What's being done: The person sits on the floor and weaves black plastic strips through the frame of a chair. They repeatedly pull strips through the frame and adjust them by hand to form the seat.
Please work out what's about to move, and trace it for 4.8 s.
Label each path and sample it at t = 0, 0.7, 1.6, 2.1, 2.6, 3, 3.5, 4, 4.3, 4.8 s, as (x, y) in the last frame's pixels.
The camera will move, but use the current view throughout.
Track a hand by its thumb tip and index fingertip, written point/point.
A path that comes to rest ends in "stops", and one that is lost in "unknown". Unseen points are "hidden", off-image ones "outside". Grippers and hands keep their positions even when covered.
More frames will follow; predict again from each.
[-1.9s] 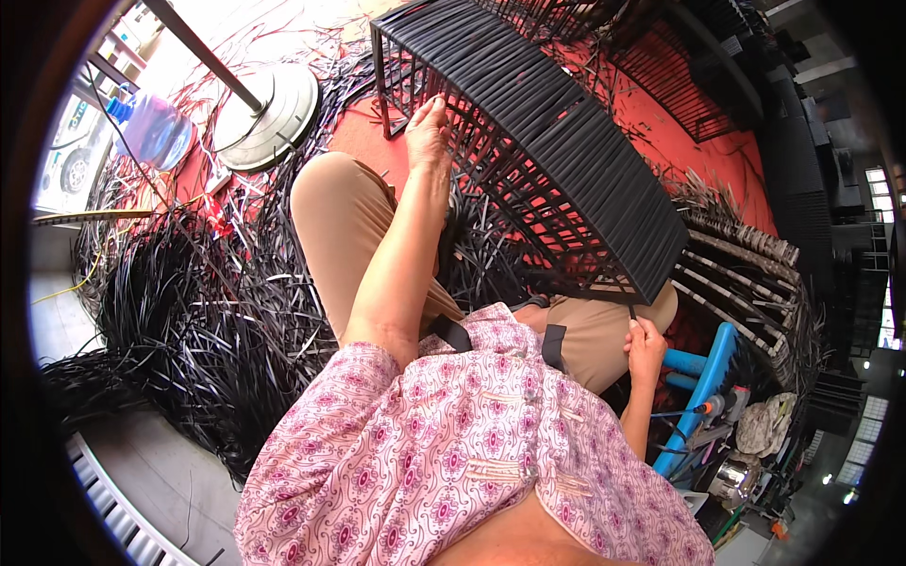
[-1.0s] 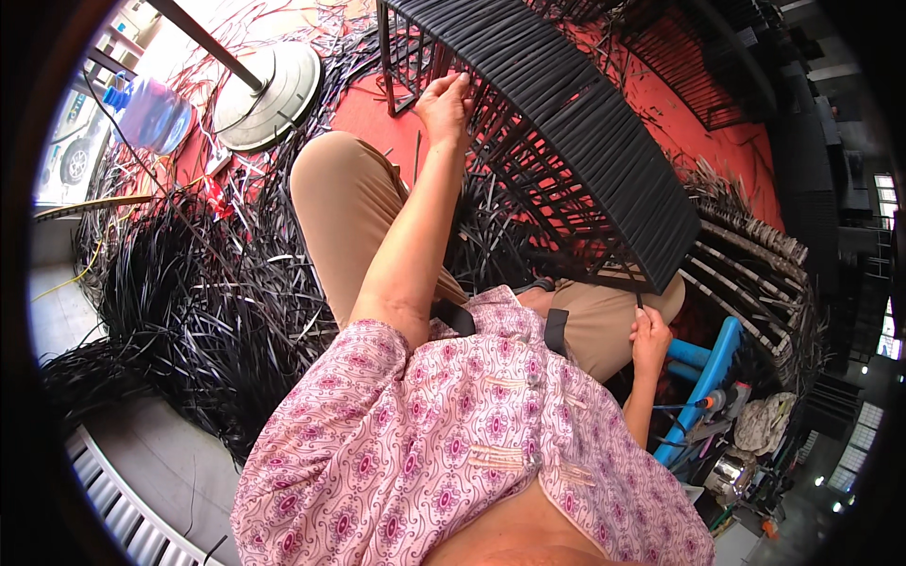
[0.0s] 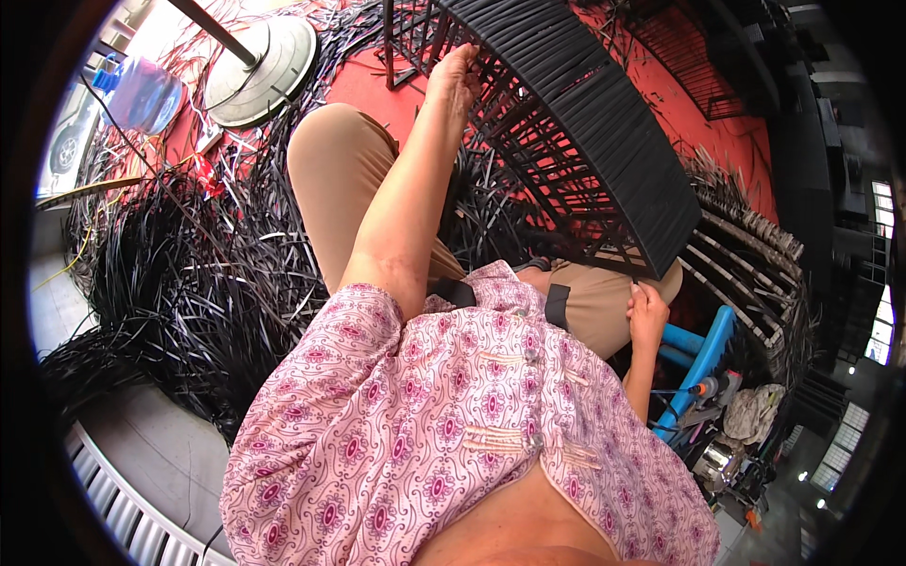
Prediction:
left hand: (472, 49)/(469, 55) (460, 35)/(456, 44) (463, 34)/(461, 46) (458, 42)/(451, 42) (452, 33)/(446, 40) (451, 28)/(446, 39) (447, 35)/(443, 38) (444, 44)/(437, 42) (443, 36)/(439, 36) (450, 30)/(445, 39)

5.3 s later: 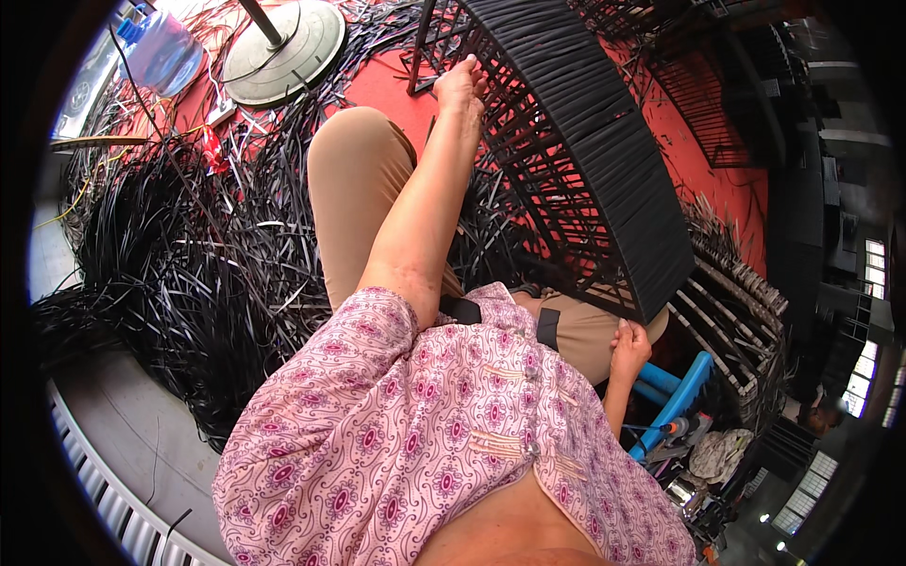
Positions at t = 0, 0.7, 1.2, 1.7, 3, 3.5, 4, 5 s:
long black plastic strip: (541, 192) (536, 187) (538, 185) (535, 179) (533, 174) (534, 174) (529, 163) (426, 41)
left hand: (466, 51)/(467, 58) (456, 29)/(454, 28) (466, 19)/(458, 28) (460, 11)/(457, 19) outside/(438, 3) (438, 3)/(435, 6) outside outside

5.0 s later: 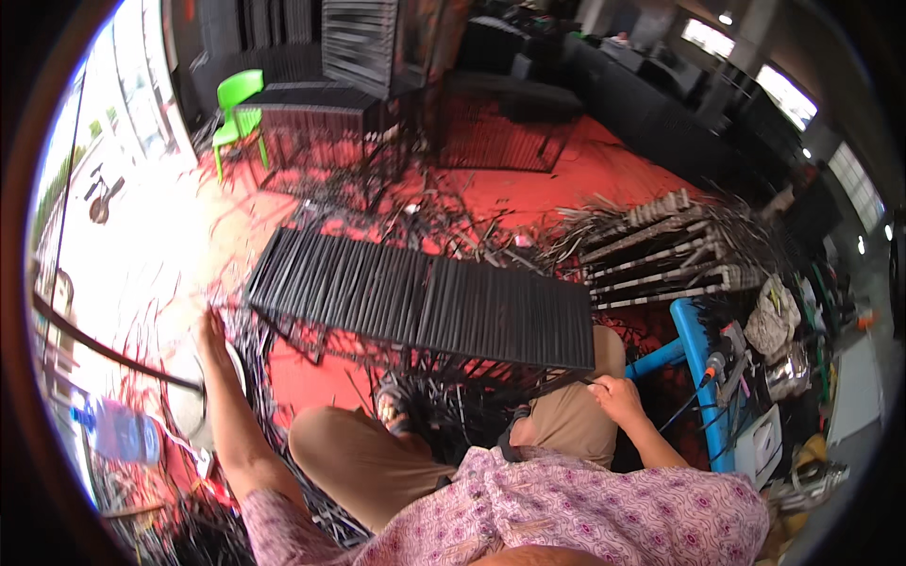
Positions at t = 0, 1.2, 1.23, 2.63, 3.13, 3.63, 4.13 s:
long black plastic strip: (304, 337) (272, 299) (268, 300) (351, 346) (338, 337) (338, 335) (356, 336)
left hand: (233, 297)/(239, 293) (191, 291)/(199, 295) (195, 291)/(205, 294) (257, 278)/(264, 278) (221, 265)/(230, 262) (261, 282)/(262, 284) (267, 282)/(270, 282)

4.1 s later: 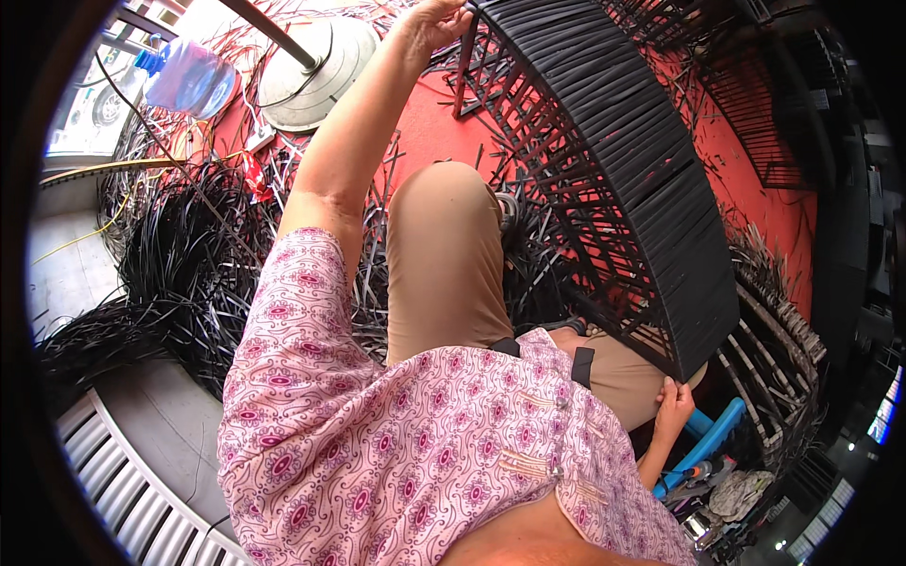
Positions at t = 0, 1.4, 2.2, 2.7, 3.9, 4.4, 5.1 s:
black woven chair frame: (609, 184) (609, 184) (609, 184) (586, 155) (585, 165) (582, 171) (592, 162)
long black plastic strip: (524, 120) (527, 111) (476, 11) (446, 19) (406, 75) (437, 62) (437, 150)
left hand: outside/(454, 2) outside outside outside (418, 29)/(424, 30) (447, 92)/(446, 94) (449, 121)/(450, 124)
right hand: (670, 377)/(665, 385) (665, 377)/(661, 387) (586, 33)/(586, 13) outside stops

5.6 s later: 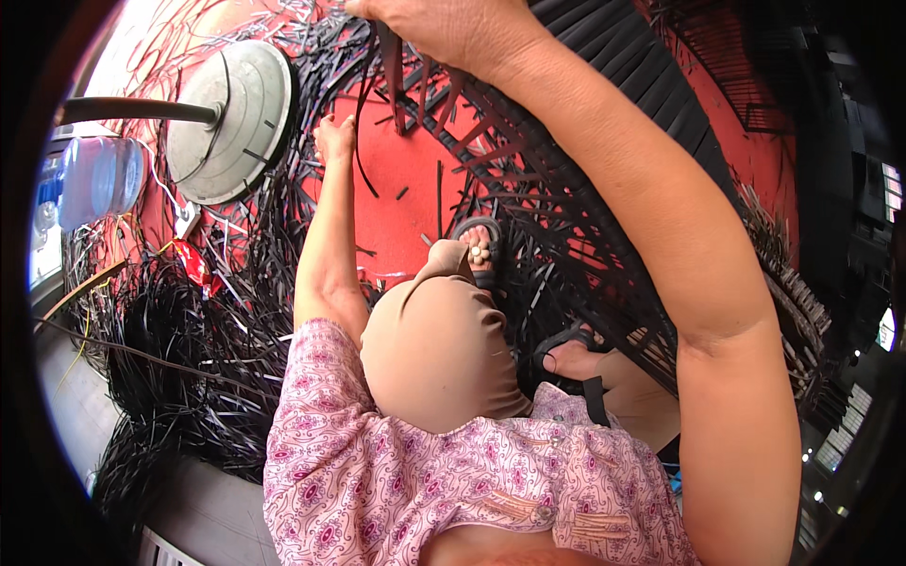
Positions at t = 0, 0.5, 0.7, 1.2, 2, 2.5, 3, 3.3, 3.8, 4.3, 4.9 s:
black woven chair frame: (595, 163) (588, 188) (595, 192) (595, 197) (619, 202) (603, 199) (596, 192) (602, 185) (637, 224) (628, 226) (636, 230)
long black plastic strip: (365, 92) outside outside outside outside outside outside outside outside outside hidden
left hand: (350, 117)/(331, 117) outside outside outside outside outside outside outside outside outside outside
right hand: outside outside outside outside (397, 34)/outside (394, 23)/outside (406, 0)/outside (428, 58)/outside (468, 74)/(494, 46) (475, 61)/(488, 42) (569, 197)/(612, 150)

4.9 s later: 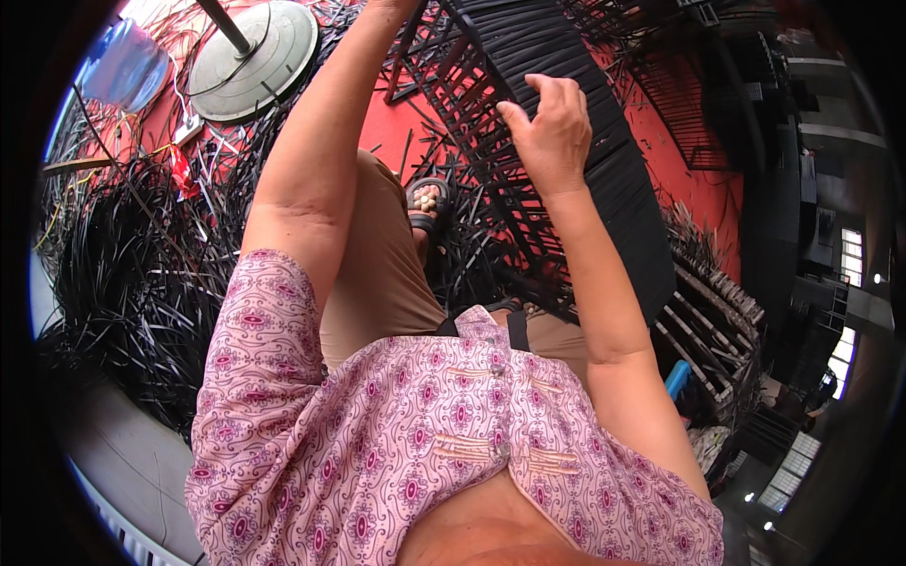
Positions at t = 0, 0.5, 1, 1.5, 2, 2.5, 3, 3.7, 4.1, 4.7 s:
black woven chair frame: (552, 149) (565, 175) (573, 171) (571, 170) (571, 167) (572, 168) (577, 180) stops
left hand: outside (480, 75)/(511, 47) (490, 63)/(511, 47) (487, 64)/(499, 49) (485, 62)/(496, 48) (483, 56)/(496, 47) (504, 86)/(533, 70) (507, 113)/(538, 101) (513, 115)/(533, 101) (516, 114)/(534, 99)
right hand: (505, 103)/(532, 74) (521, 101)/(530, 91) (527, 100)/(536, 83) (506, 103)/(524, 91) (509, 95)/(522, 97) (510, 93)/(521, 92) (531, 162)/(560, 139) (536, 143)/(553, 129) (541, 146)/(552, 135) (538, 133)/(548, 136)

